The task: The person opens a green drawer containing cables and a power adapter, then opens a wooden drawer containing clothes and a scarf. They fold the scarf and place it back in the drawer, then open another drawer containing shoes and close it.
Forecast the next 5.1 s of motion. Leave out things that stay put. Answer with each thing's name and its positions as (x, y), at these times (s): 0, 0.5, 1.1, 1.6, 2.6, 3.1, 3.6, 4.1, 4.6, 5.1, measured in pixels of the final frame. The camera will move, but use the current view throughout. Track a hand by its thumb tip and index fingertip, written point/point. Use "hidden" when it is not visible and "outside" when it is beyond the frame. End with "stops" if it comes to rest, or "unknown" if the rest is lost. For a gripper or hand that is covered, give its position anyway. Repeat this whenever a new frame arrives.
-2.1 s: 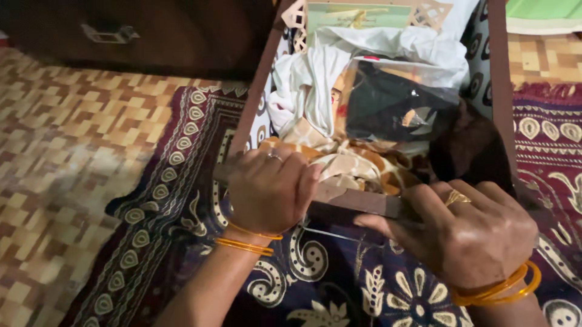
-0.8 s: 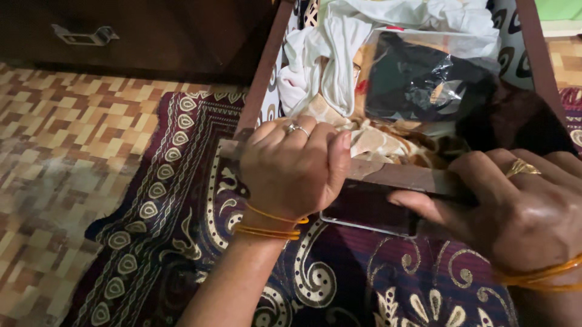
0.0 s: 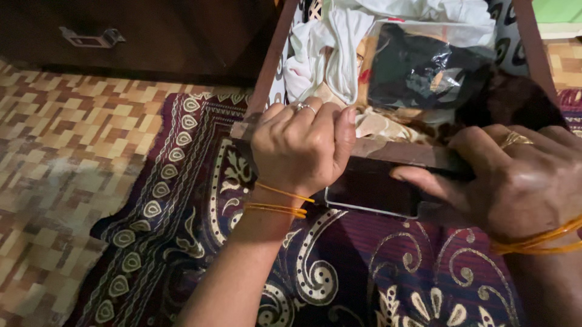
wooden drawer of clothes: (405, 91) (409, 97) (416, 97) (418, 95) (420, 91) (417, 98) stops
left hand: (351, 107)/(333, 120) (354, 98)/(337, 107) (358, 93)/(344, 103) (361, 88)/(349, 97) (418, 98)/(387, 113) (421, 90)/(389, 103) (421, 84)/(391, 98) (421, 77)/(388, 92) (425, 72)/(391, 86) (429, 64)/(391, 80)
right hand: (408, 177)/(477, 172) (416, 164)/(471, 156) (422, 163)/(482, 157) (421, 158)/(483, 150) (425, 109)/(427, 123) (434, 107)/(425, 113) (436, 105)/(430, 107) (441, 99)/(434, 103) (445, 100)/(436, 91) (450, 96)/(440, 87)

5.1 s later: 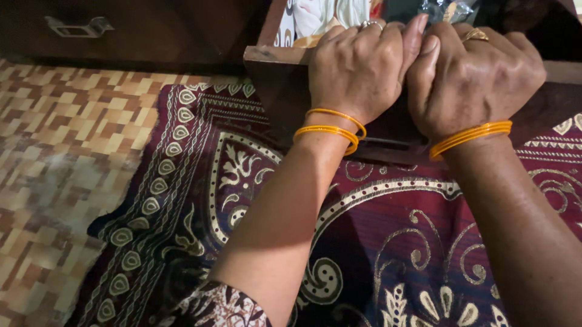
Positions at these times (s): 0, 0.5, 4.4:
wooden drawer of clothes: (414, 65) (414, 68) (427, 49)
left hand: (425, 27)/(390, 50) (427, 23)/(390, 46) outside
right hand: (446, 55)/(436, 51) (452, 50)/(443, 43) outside

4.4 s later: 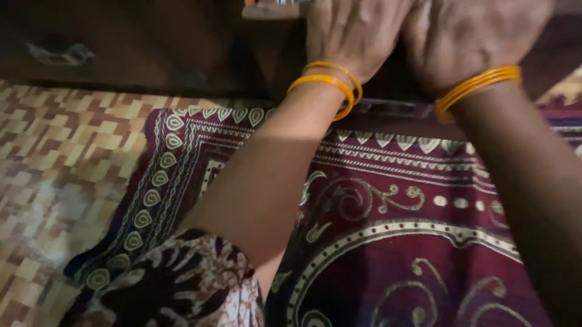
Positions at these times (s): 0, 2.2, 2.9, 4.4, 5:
wooden drawer of clothes: (405, 56) (428, 47) (414, 44) (422, 50) (422, 50)
left hand: outside (400, 37)/outside (381, 34)/outside (366, 29)/outside outside
right hand: (433, 13)/(442, 11) (383, 52)/outside (378, 55)/outside (382, 20)/outside outside

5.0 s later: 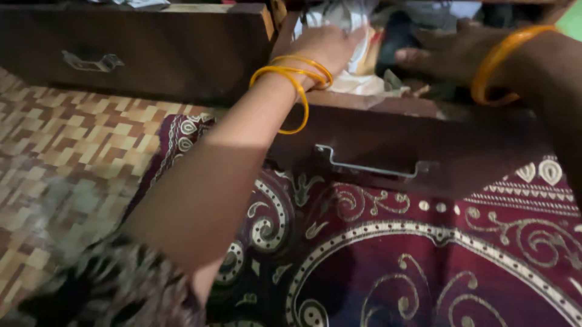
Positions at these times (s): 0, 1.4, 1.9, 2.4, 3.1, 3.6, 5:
wooden drawer of clothes: (400, 114) (403, 82) (397, 90) (410, 87) (398, 81) (412, 83) (387, 78)
left hand: (371, 32)/(352, 44) (393, 26)/(384, 21) (379, 61)/(379, 20) (377, 57)/(372, 21) (347, 87)/(369, 28) (338, 114)/(360, 64) (233, 124)/(211, 80)

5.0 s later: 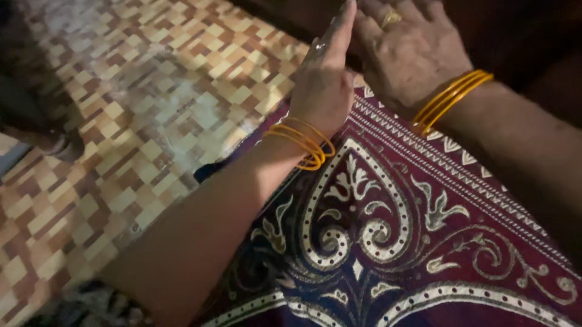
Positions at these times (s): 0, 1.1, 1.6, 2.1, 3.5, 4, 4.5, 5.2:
wooden drawer of shoes: (318, 16) (318, 16) (318, 16) (318, 16) (318, 16) (318, 16) (318, 16) outside

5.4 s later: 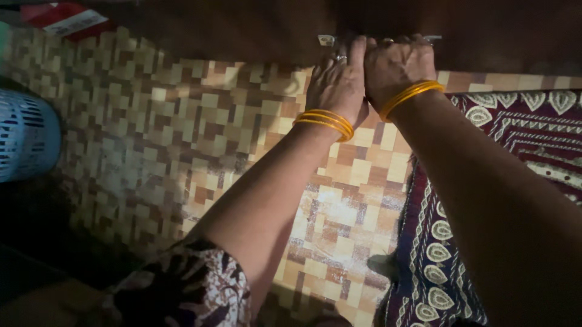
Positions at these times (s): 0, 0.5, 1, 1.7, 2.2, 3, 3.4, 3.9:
wooden drawer of shoes: (375, 32) (370, 27) (371, 29) (349, 64) (356, 62) (359, 53) (368, 46) (364, 18)
left hand: (354, 94)/(360, 31) (357, 101)/(361, 50) (358, 109)/(367, 75) (355, 155)/(360, 128) (360, 154)/(358, 139) (374, 168)/(359, 137) (361, 148)/(365, 127) (347, 126)/(355, 100)
right hand: (377, 81)/(376, 42) (372, 81)/(373, 64) (376, 94)/(377, 84) (370, 153)/(368, 131) (370, 171)/(370, 139) (370, 168)/(370, 135) (378, 171)/(380, 136) (397, 102)/(410, 70)

